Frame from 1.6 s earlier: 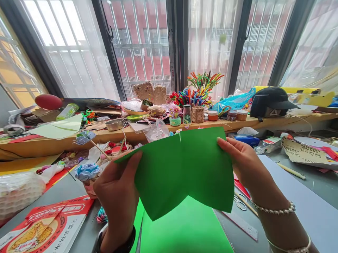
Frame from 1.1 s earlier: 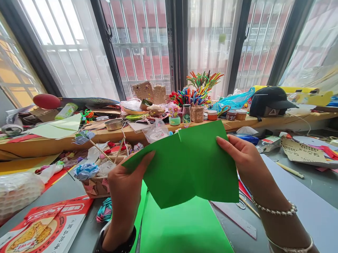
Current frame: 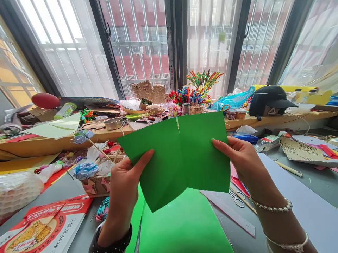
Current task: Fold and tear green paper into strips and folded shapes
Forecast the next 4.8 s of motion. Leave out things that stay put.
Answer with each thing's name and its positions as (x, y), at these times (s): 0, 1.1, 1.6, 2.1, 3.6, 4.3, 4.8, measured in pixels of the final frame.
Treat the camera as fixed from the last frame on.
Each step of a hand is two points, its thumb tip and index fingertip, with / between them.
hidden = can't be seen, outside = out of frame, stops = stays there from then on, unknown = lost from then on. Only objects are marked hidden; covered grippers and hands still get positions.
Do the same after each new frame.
green paper sheet with a partial tear: (181, 155) (185, 155) (183, 160) (186, 170) (185, 165) (186, 158) (185, 160)
right hand: (214, 142)/(208, 138) (212, 141)/(209, 139) (211, 142)/(208, 141) (210, 143)/(207, 143) (209, 148)/(206, 148) stops

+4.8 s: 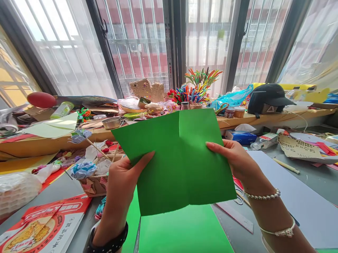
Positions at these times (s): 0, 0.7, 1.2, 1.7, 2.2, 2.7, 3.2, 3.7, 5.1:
green paper sheet with a partial tear: (183, 158) (184, 160) (182, 150) (184, 156) (183, 152) (183, 152) (184, 154) (184, 155) (187, 152)
left hand: (152, 154)/(149, 152) (151, 155)/(147, 153) (154, 154)/(152, 150) (152, 155)/(148, 150) (153, 154)/(150, 151) (157, 159)/(155, 159) (157, 158)/(154, 160) (157, 158)/(152, 158) (158, 162)/(158, 161)

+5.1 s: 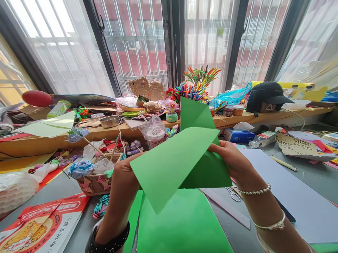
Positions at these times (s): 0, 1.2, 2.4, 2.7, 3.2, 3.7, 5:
green paper sheet with a partial tear: (185, 150) (178, 151) (175, 148) (176, 146) (177, 147) (179, 148) (178, 151)
left hand: (154, 161)/(155, 159) (158, 155)/(155, 155) (158, 156)/(155, 154) (158, 156)/(155, 153) (159, 157)/(155, 153) (160, 155)/(156, 155) (163, 159)/(160, 158)
right hand: (203, 146)/(201, 145) (197, 148)/(195, 149) stops

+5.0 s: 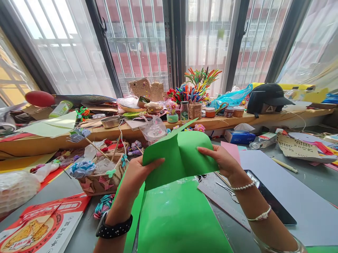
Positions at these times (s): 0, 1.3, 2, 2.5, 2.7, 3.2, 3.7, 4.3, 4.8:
green paper sheet with a partial tear: (180, 152) (176, 174) (184, 191) (195, 222) (191, 222) (188, 205) (177, 209) (172, 194) (179, 189)
right hand: (198, 150)/(196, 149) (203, 162)/(199, 159) (213, 162)/(210, 164) (195, 188)/(197, 188) (196, 185)/(196, 185) (186, 172)/(182, 168) (177, 174)/(180, 182) (189, 181)/(184, 183) (186, 176)/(183, 179)

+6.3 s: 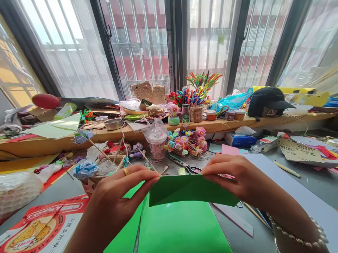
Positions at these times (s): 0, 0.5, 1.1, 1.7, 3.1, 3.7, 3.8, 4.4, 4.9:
green paper sheet with a partial tear: (187, 190) (194, 158) (179, 168) (179, 179) (190, 224) (187, 213) (186, 209) (192, 194) (193, 201)
left hand: (156, 181)/(159, 180) (143, 152)/(143, 146) (176, 169)/(175, 165) (166, 172)/(166, 175) (182, 195)/(181, 190) (181, 185)/(184, 182) (180, 182)/(184, 181) (183, 184)/(188, 177) (177, 185)/(186, 179)
right hand: (209, 176)/(201, 181) (212, 152)/(207, 152) (172, 186)/(182, 141) (194, 171)/(187, 137) (195, 200)/(195, 193) (193, 182)/(190, 184) (193, 180)/(190, 183) (195, 176)/(191, 177) (200, 178)/(193, 181)

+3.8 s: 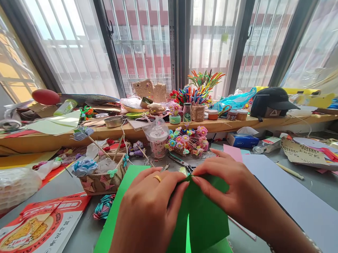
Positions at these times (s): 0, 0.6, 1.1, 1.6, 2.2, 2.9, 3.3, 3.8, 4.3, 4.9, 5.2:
green paper sheet with a partial tear: (190, 212) (197, 196) (198, 204) (200, 206) (199, 206) (192, 209) (183, 204) (192, 212) (198, 206) (199, 212) (201, 211)
left hand: (183, 183)/(187, 181) (187, 185)/(193, 177) (180, 186)/(190, 179) (181, 191)/(194, 183) (176, 188)/(182, 181) (169, 174)/(172, 172) (173, 180)/(179, 178) (181, 186)/(188, 181) (184, 189)/(191, 180) (184, 192)/(194, 184) (186, 190)/(195, 182)
right hand: (197, 181)/(193, 184) (200, 177)/(196, 178) (205, 179)/(198, 182) (207, 181)/(198, 185) (218, 178)/(213, 178) (214, 158)/(215, 166) (204, 168)/(197, 154) (199, 175)/(193, 180) (204, 179)/(198, 184) (207, 181)/(201, 185) (208, 181)/(201, 185)

